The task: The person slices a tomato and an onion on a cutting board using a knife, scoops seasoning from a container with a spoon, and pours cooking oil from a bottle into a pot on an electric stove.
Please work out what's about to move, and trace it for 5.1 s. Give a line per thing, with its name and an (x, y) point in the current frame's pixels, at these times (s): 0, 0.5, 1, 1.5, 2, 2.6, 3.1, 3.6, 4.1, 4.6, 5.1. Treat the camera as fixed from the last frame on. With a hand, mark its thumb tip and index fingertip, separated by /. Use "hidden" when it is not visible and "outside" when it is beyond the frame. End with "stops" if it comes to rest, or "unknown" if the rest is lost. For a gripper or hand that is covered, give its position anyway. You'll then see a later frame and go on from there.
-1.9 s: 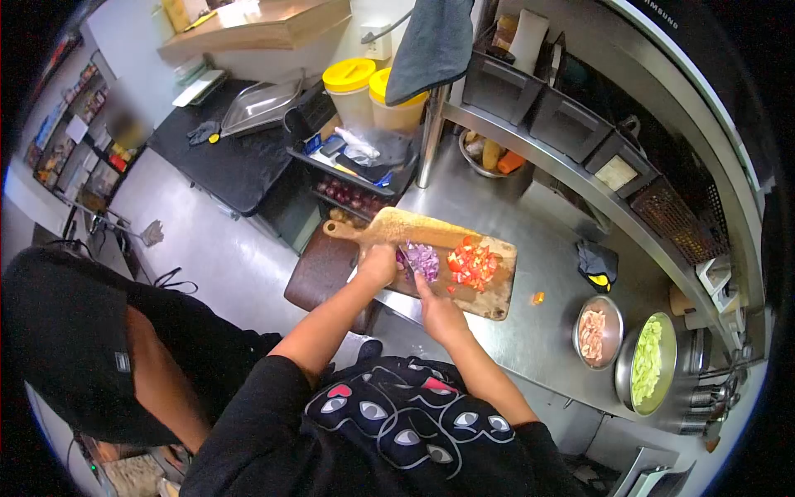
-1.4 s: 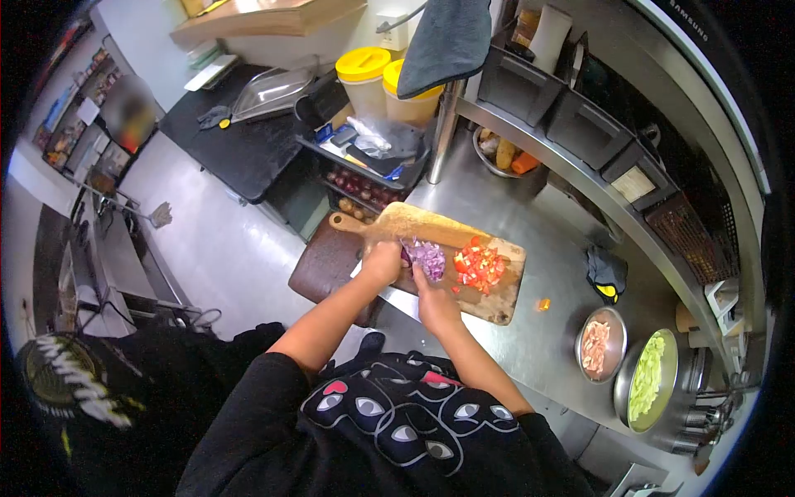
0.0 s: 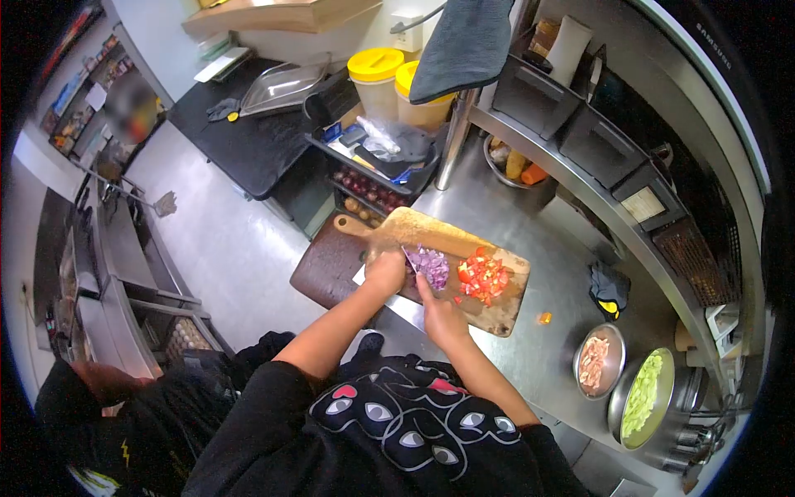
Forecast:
kitchen knife: (414, 268) (412, 269) (417, 276) (414, 276) (417, 273) (436, 292) (443, 289) (488, 304) (538, 332) stops
left hand: (400, 264)/(397, 262) (403, 267)/(397, 263) (407, 269)/(401, 259) (400, 266)/(396, 260) (400, 267)/(400, 263) (396, 271)/(406, 249) (410, 283)/(435, 267) (407, 259)/(415, 245) (388, 247)/(393, 240) (410, 293)/(403, 248) (403, 260)/(405, 253)
right hand: (431, 308)/(422, 274) (426, 303)/(419, 272) (432, 311)/(426, 280) (434, 317)/(423, 283) (426, 302)/(422, 272) (455, 315)/(464, 299) (459, 313)/(466, 294) (496, 340)/(508, 325) (530, 360)/(540, 354) (532, 367)/(541, 361) (529, 367)/(541, 358)

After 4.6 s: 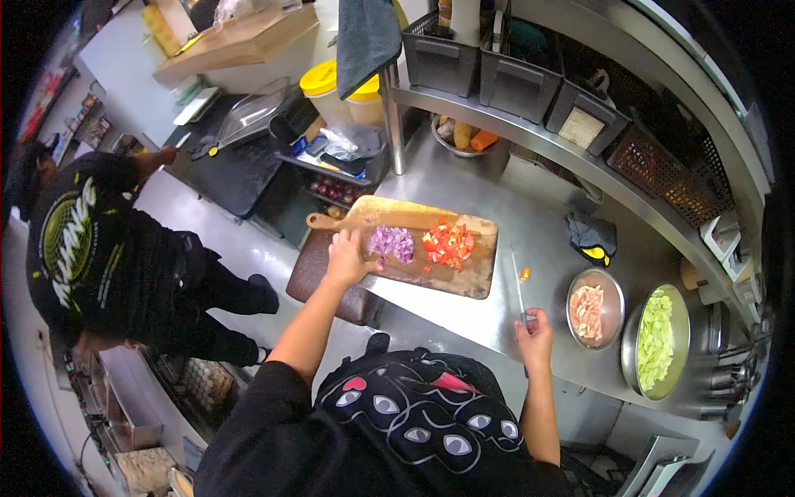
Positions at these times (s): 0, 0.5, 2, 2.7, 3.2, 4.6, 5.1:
kitchen knife: (518, 291) (517, 287) (516, 312) stops
left hand: (378, 268)/(364, 228) (362, 237)/(363, 230) (383, 222)/(384, 223) (539, 391)/(564, 381) (617, 440)/(626, 441) (735, 371)/(739, 367) (707, 346)/(713, 341)
right hand: (516, 323)/(525, 316) (513, 324)/(524, 313) (478, 436)/(492, 432) outside outside (655, 492)/(661, 485) unknown

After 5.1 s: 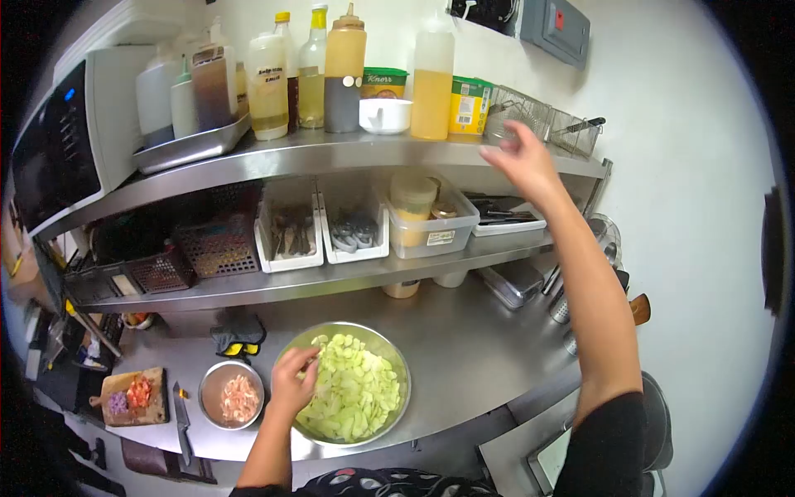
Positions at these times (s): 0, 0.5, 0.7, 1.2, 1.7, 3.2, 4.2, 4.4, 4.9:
plastic container of yellow seasoning: (400, 288) (400, 288) (400, 288) (400, 288) (409, 291) (425, 352) (438, 403) (445, 395) (451, 394)
round yellow lid: hidden hidden hidden hidden hidden (429, 313) (438, 358) stops
left hand: (315, 363)/(316, 353) (250, 386)/(248, 379) (300, 384)/(302, 376) (370, 446)/(365, 409) (360, 444)/(353, 404) (433, 342)/(401, 310) (439, 361)/(421, 355) (437, 361)/(433, 344) (450, 340)/(447, 349)
right hand: (482, 153)/(506, 129) (467, 91)/(495, 85) (506, 243)/(516, 237) (425, 250)/(430, 245) (426, 237)/(423, 236) (463, 301)/(446, 308) (470, 363)/(460, 365) (477, 360)/(466, 354) (461, 394)/(476, 354)

